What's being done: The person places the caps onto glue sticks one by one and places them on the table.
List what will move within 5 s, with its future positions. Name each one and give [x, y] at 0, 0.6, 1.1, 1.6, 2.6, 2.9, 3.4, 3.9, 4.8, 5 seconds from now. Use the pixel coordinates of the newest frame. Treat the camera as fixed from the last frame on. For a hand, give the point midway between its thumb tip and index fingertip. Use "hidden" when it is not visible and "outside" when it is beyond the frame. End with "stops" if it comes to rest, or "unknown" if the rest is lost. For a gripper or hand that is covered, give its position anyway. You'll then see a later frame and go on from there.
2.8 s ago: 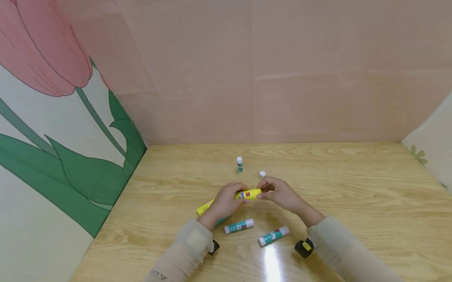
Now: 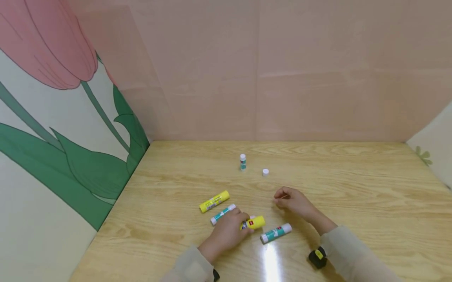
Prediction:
yellow glue stick: [249, 224] [249, 232] [247, 235] [248, 237] [244, 227] stops
yellow glue stick cap: [260, 222] [259, 231] [259, 234] [260, 237] [256, 226] stops
left hand: [263, 224] [262, 231] [262, 235] [261, 238] [261, 223] [258, 212] [253, 200] [251, 190] [248, 179] [249, 177]
right hand: [287, 199] [287, 201] [287, 203] [287, 203] [286, 197] [286, 195] [284, 191] [285, 189] [284, 182] [284, 181]

